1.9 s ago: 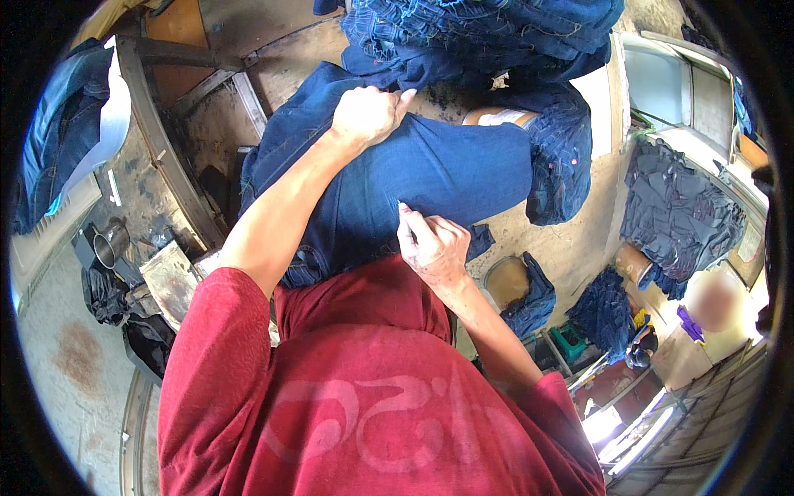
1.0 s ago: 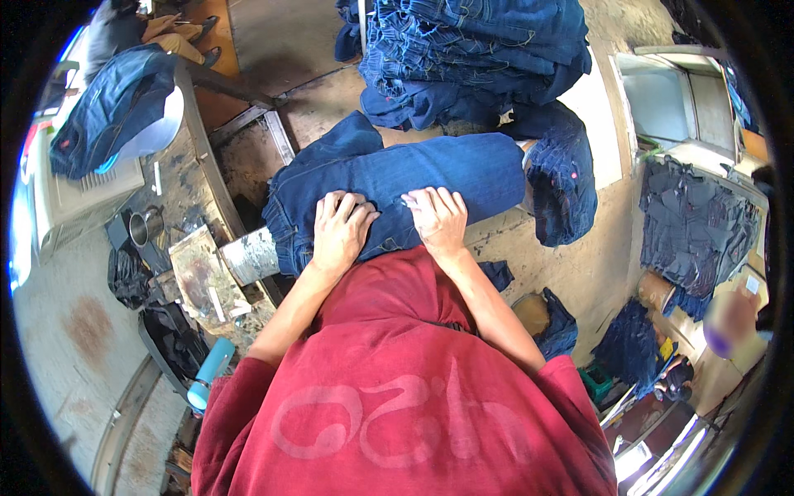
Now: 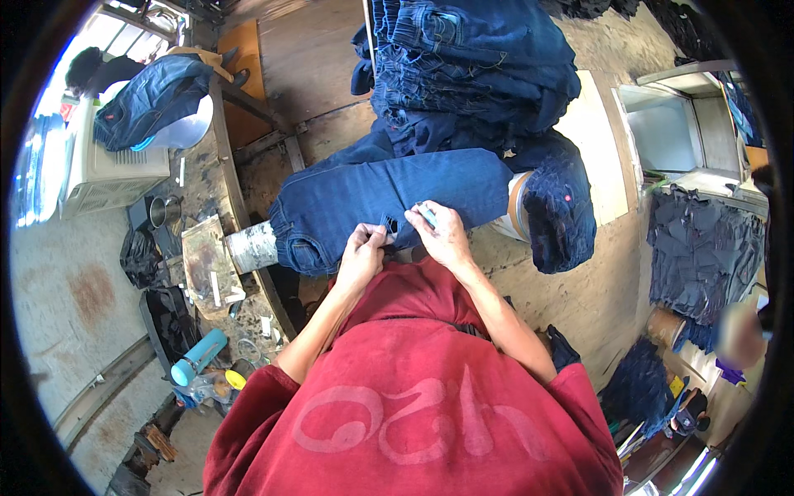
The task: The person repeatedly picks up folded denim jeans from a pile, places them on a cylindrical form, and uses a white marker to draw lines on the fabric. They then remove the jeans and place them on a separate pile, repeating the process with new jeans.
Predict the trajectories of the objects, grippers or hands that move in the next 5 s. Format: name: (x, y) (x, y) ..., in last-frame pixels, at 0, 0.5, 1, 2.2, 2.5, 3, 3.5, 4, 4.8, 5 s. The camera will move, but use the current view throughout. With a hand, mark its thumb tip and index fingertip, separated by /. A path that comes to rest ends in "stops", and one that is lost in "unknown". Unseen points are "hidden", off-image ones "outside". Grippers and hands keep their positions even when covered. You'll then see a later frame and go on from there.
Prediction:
blue denim jeans: (385, 201) (386, 199) (386, 196) (377, 204) (402, 194) (595, 130) outside (464, 19) stops
blue denim jeans with red patch: (561, 207) (561, 207) (561, 207) (561, 207) (561, 207) (561, 207) (561, 207) (558, 212) (587, 148) (543, 167)
small white marker tool: (427, 215) (424, 217) (430, 214) (542, 218) (555, 219) (711, 295) (687, 130) (562, 225) (616, 175) (511, 200)
left hand: (384, 222)/(385, 232) (383, 228)/(383, 241) (379, 250)/(384, 212) (285, 168)/(284, 173) (334, 195)/(337, 190) (649, 56)/(646, 55) unknown
right hand: (406, 212)/(412, 214) (405, 215)/(412, 212) (419, 216)/(425, 215) (512, 200)/(504, 209) (542, 204)/(547, 213) (719, 269)/(715, 273) (677, 129)/(668, 121) (556, 242)/(566, 228) (599, 174)/(617, 172) (498, 208)/(521, 195)

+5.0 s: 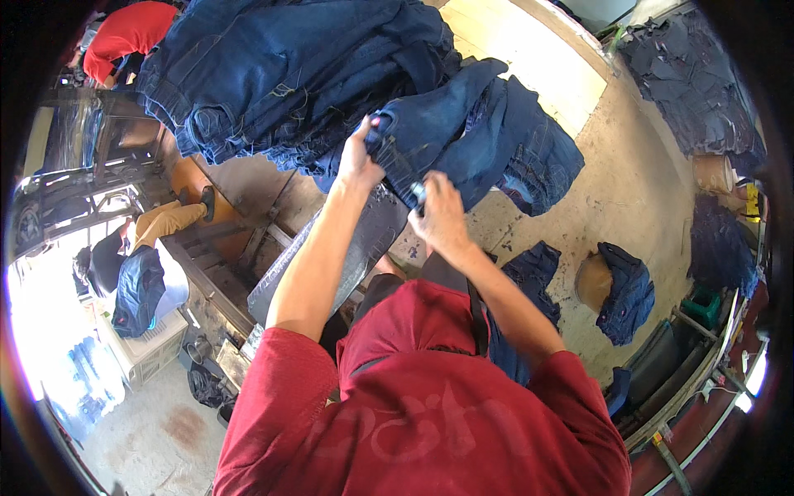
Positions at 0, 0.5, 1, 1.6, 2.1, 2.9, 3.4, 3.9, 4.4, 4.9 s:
blue denim jeans with red patch: (440, 130) (344, 254) (346, 239) (365, 222) (329, 231) (337, 256) stops
small white marker tool: (419, 193) (424, 240) (489, 163) (504, 106) (305, 282) (394, 237) (342, 234) (355, 247) (343, 227) (353, 246)
left hand: (362, 116)/(384, 117) (266, 274)/(280, 266) (247, 292)/(241, 294) (442, 223)/(423, 186) (429, 210)/(418, 200) (343, 239)/(306, 223) (365, 181)/(349, 194) (354, 173)/(344, 165) stops
right hand: (412, 210)/(425, 181) (402, 239)/(408, 244) (461, 139)/(472, 139) (447, 94)/(469, 125) (309, 274)/(290, 267) (393, 242)/(395, 234) (346, 242)/(341, 233) (359, 254)/(353, 247) (345, 232)/(343, 227) (352, 246)/(349, 241)

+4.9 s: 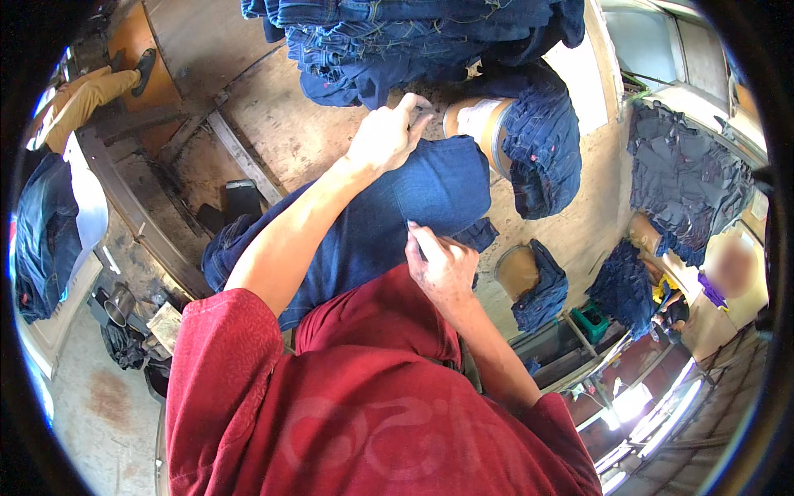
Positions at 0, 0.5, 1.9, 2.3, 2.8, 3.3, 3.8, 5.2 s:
blue denim jeans with red patch: (370, 223) (369, 223) (374, 219) (363, 222) (372, 209) (353, 225) (354, 217) (359, 214)
small white marker tool: (412, 227) (410, 216) (431, 196) (491, 172) (538, 154) (335, 244) (330, 229) (335, 224)
left hand: (428, 120)/(423, 105) (429, 119)/(424, 102) (433, 118)/(421, 101) (299, 261)/(297, 247) (336, 227)/(316, 199) (330, 211)/(320, 182) (330, 199)/(316, 187) (332, 200)/(321, 185)
right hand: (409, 225)/(410, 220) (411, 219)/(411, 216) (436, 205)/(434, 197) (487, 180)/(481, 191) (525, 149)/(526, 158) (338, 251)/(336, 244) (330, 236)/(330, 231) (332, 232)/(333, 229)

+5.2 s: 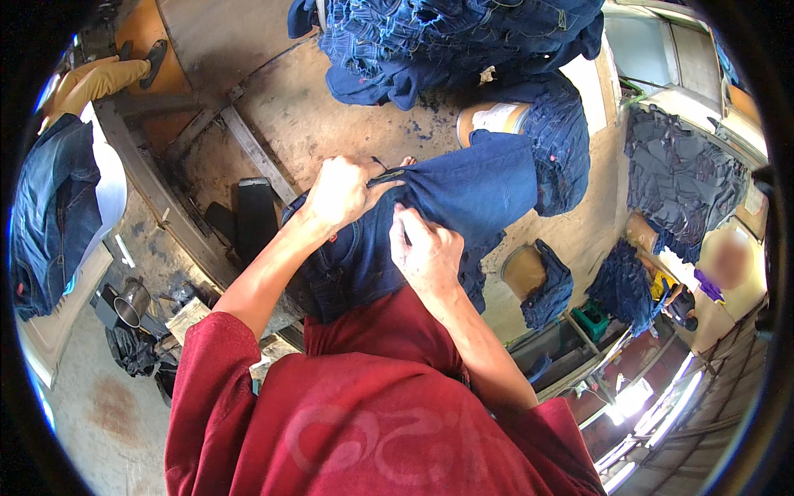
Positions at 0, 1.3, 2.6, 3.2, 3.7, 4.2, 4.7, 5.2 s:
blue denim jeans with red patch: (416, 202) (416, 209) (417, 208) (420, 207) (418, 208) (419, 214) (417, 217) (431, 225)
small white marker tool: (399, 210) (404, 224) (410, 221) (414, 219) (415, 219) (438, 238) (505, 248) (498, 267)
left hand: (390, 188)/(376, 173) (394, 183)/(378, 174) (392, 183)/(379, 171) (392, 181)/(382, 169) (394, 180)/(380, 172) (380, 192)/(358, 162) (336, 274)/(340, 253) (380, 278)/(389, 262)
right hand: (397, 217)/(398, 215) (405, 234)/(404, 230) (411, 227)/(410, 225) (414, 227)/(413, 223) (414, 225)/(414, 224) (432, 234)/(436, 226) (496, 244)/(496, 235) (490, 266)/(488, 257)

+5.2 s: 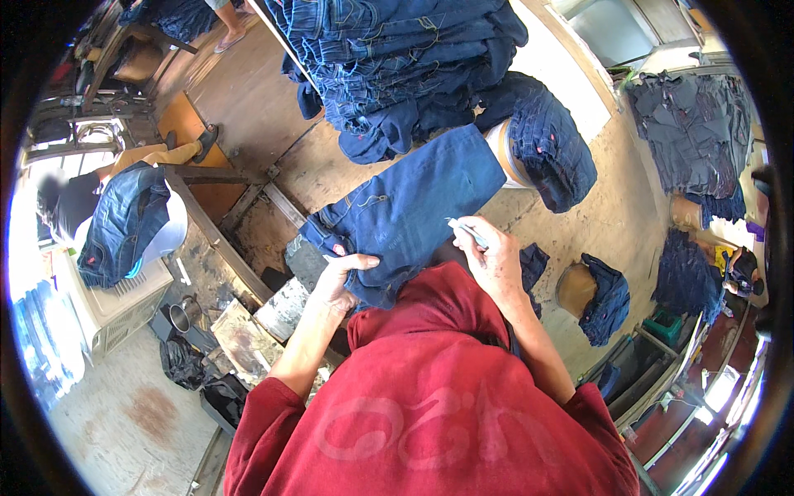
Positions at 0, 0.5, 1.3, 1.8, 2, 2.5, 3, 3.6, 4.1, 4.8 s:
small white marker tool: (469, 231) (451, 239) (423, 242) (388, 263) (384, 262) (388, 259) (402, 263) (411, 252) (402, 258) (397, 262)
left hand: (368, 259)/(379, 250) (361, 276)/(372, 271) (364, 291)/(367, 258) (365, 291)/(370, 264) (365, 290)/(371, 264) (366, 288)/(371, 259) (359, 292)/(367, 273) (354, 295)/(363, 268) (355, 291)/(366, 263) (358, 289)/(370, 268)
right hand: (460, 230)/(457, 224) (445, 239)/(444, 234) (426, 247)/(422, 241) (390, 262)/(397, 260) (395, 258)/(402, 255) (398, 256)/(400, 254) (408, 266)/(412, 263) (407, 261)/(416, 262) (412, 261)/(411, 252) (409, 257)/(408, 250)

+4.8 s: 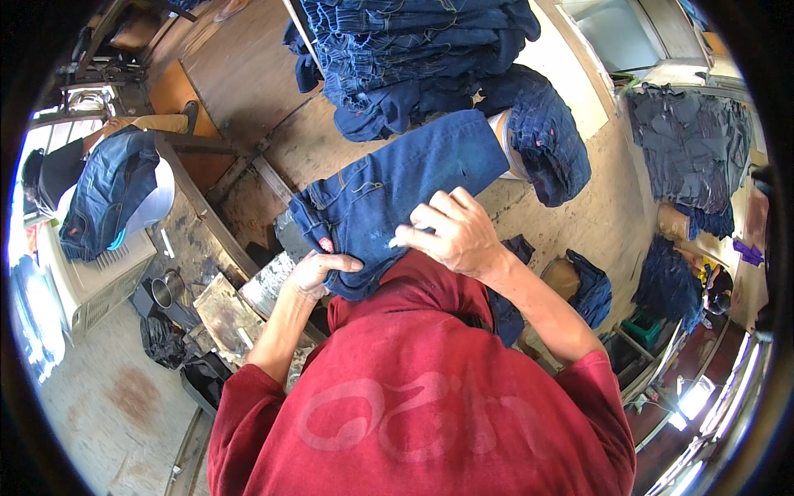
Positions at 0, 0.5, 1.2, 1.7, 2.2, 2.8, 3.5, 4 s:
blue denim jeans with red patch: (395, 196) (391, 192) (401, 188) stops
small white marker tool: (397, 242) (382, 230) (462, 170) (481, 163) (487, 170) (477, 177) stops
left hand: (352, 268)/(365, 246) (353, 268)/(365, 239) (425, 187)/(418, 183) (463, 185)/(437, 171) (460, 179)/(460, 185) (452, 178)/(453, 186) stops
right hand: (409, 237)/(409, 230) (394, 228)/(391, 215) (466, 165)/(470, 159) (471, 163)/(473, 159) (473, 170)/(473, 168) (466, 180)/(467, 181) (472, 174)/(481, 187) (472, 177)/(478, 186)

